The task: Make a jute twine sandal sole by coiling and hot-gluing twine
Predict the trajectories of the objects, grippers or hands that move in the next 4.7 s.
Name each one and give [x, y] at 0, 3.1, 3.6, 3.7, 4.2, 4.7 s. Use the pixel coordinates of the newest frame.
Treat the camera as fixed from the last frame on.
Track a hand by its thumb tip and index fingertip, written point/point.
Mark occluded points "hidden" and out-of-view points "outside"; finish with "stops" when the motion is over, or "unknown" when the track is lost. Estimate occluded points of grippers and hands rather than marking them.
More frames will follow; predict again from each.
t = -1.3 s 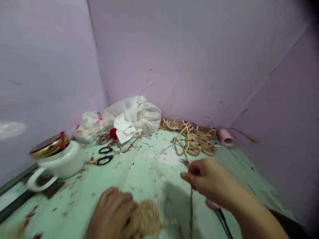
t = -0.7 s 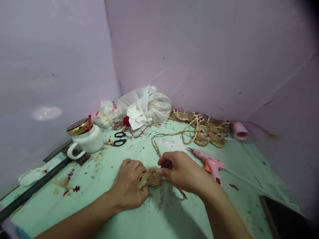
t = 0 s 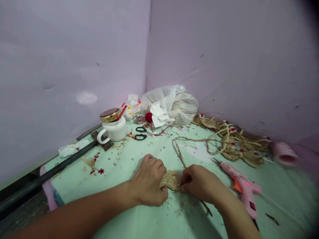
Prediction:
coiled jute sandal sole: [168, 180] hidden hidden hidden [175, 177] [176, 179]
loose jute twine strand: [183, 163] [197, 161] [197, 161] [197, 161] [197, 161] [188, 165]

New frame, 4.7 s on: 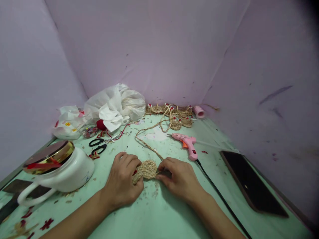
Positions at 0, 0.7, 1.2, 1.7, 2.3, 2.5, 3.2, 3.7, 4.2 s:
coiled jute sandal sole: [144, 171] [144, 172] [135, 166] [125, 166] [129, 170] stops
pink hot glue gun: [186, 143] [186, 143] [186, 142] [187, 136] [179, 156] [180, 155] [176, 159] stops
loose jute twine strand: [156, 152] [156, 153] [143, 154] stops
long translucent glue stick: [212, 146] [212, 146] hidden hidden [233, 149] [221, 146] [228, 152] stops
left hand: [139, 177]/[142, 167] [137, 178]/[142, 171] [130, 171]/[133, 161] [121, 171]/[122, 162] [125, 175]/[128, 163] stops
right hand: [159, 177]/[158, 171] [157, 177]/[159, 177] [190, 145]/[195, 146] [185, 158]/[179, 151] [176, 168]/[175, 166] [177, 167]/[175, 168] [173, 173]/[172, 170] [172, 174]/[171, 171] [173, 172]/[174, 174]

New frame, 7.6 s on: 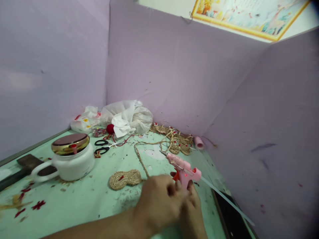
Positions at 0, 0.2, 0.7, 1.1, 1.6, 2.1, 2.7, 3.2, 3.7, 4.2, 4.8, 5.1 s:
coiled jute sandal sole: [125, 179] [125, 179] [125, 179] [125, 179] [125, 179] [125, 179] [125, 179] [125, 179] [132, 179] [133, 172] stops
pink hot glue gun: [183, 171] [171, 167] [169, 167] [171, 166] [170, 166] [172, 170] [169, 164] [184, 168] [175, 184] [174, 186] [171, 188] [171, 188]
long translucent glue stick: [227, 200] [216, 198] [204, 186] [247, 219] [236, 209] [239, 208] [196, 175] [235, 204] [236, 208] [231, 204] stops
left hand: [188, 192]/[178, 198] [180, 179]/[174, 180] [180, 185]/[176, 186] [183, 186]/[179, 186] [183, 186]/[179, 189] [183, 190]/[177, 193] [178, 178]/[175, 178] [163, 176]/[161, 177] [129, 187]/[129, 183] [128, 178]/[135, 166] stops
right hand: [175, 183]/[175, 172] [168, 180]/[166, 167] [197, 183]/[194, 176] [199, 178]/[190, 179] [196, 181]/[194, 171] [200, 181]/[194, 188] [199, 189]/[196, 191] [173, 181]/[171, 177] [170, 198]/[168, 199] [170, 197]/[168, 202] [168, 201]/[162, 197] [168, 203]/[163, 202]

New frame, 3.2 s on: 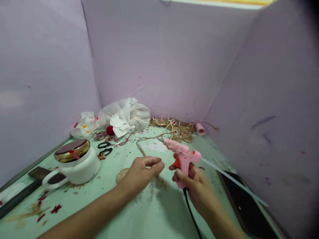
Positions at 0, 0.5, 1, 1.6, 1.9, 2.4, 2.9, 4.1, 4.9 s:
coiled jute sandal sole: [123, 175] [137, 175] [136, 168] [136, 166] [136, 166] [137, 167] [139, 169] [140, 171] [142, 172]
pink hot glue gun: [183, 156] [177, 171] [175, 173] [174, 175] [174, 176] [176, 174] [178, 173] [182, 168] [180, 172]
long translucent glue stick: [234, 181] [234, 183] [228, 180] [229, 179] [229, 179] [232, 180] [234, 181] [237, 179] [230, 171]
left hand: [163, 166]/[163, 167] [136, 182]/[135, 178] [133, 174]/[138, 162] [132, 173]/[137, 160] [132, 173]/[137, 160] [132, 173]/[138, 160] [133, 174]/[139, 161] [132, 175]/[141, 163] [133, 174]/[143, 165]
right hand: [174, 170]/[173, 166] [174, 185]/[173, 186] [174, 185]/[173, 189] [173, 189]/[168, 186] [173, 190]/[169, 190] [174, 187]/[172, 189] [175, 186]/[173, 188] [180, 179]/[177, 183] [180, 180]/[175, 188]

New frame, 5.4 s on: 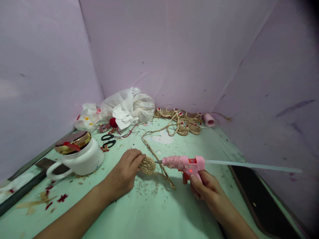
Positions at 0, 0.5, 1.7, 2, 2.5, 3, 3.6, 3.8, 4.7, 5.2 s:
coiled jute sandal sole: [146, 165] [146, 165] [147, 170] [143, 171] [139, 164] [128, 155] [142, 175] [142, 176] [145, 180] [147, 181]
pink hot glue gun: [188, 166] [189, 166] [189, 161] [184, 145] [183, 149] stops
loose jute twine strand: [156, 157] [156, 157] [156, 157] [156, 157] [156, 157] [163, 163] [165, 154] [165, 157] [166, 155] [169, 153]
long translucent glue stick: [253, 166] [254, 166] [253, 167] [220, 146] [212, 156] stops
left hand: [137, 167]/[148, 157] [138, 167]/[148, 157] [138, 172]/[149, 162] [133, 175]/[144, 165] [129, 167]/[139, 157] [121, 160]/[128, 150] [132, 179]/[142, 171] [131, 179]/[142, 172] [136, 182]/[148, 176] [137, 181]/[151, 176]
right hand: [189, 173]/[185, 184] [189, 174]/[188, 185] [189, 165]/[187, 174] [183, 148]/[185, 153] [159, 199]/[153, 170] [184, 162]/[180, 164] [172, 173]/[163, 170] [158, 186]/[155, 182] [162, 178]/[159, 180] [161, 174]/[156, 177]

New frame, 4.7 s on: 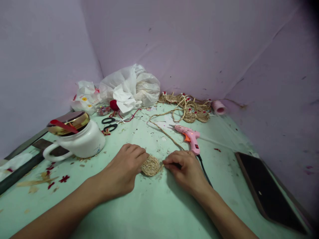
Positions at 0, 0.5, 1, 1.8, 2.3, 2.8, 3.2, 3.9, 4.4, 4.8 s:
coiled jute sandal sole: [150, 165] [151, 166] [151, 167] [156, 164] [159, 166] [159, 164] [159, 165] [159, 165] [160, 166] [163, 166]
left hand: [139, 167]/[152, 162] [140, 166]/[155, 161] [141, 165]/[154, 165] [146, 167]/[155, 162] [154, 171]/[160, 163] [154, 170]/[160, 164] [154, 170]/[161, 161] [154, 170]/[161, 162] [153, 170]/[162, 163] [159, 174]/[167, 156]
right hand: [166, 164]/[163, 166] [166, 160]/[161, 163] [161, 160]/[161, 160] [161, 178]/[159, 157] [164, 174]/[161, 157] [165, 176]/[162, 153] [176, 167]/[172, 167] [173, 166]/[168, 165] [173, 162]/[162, 159] [166, 165]/[165, 159]

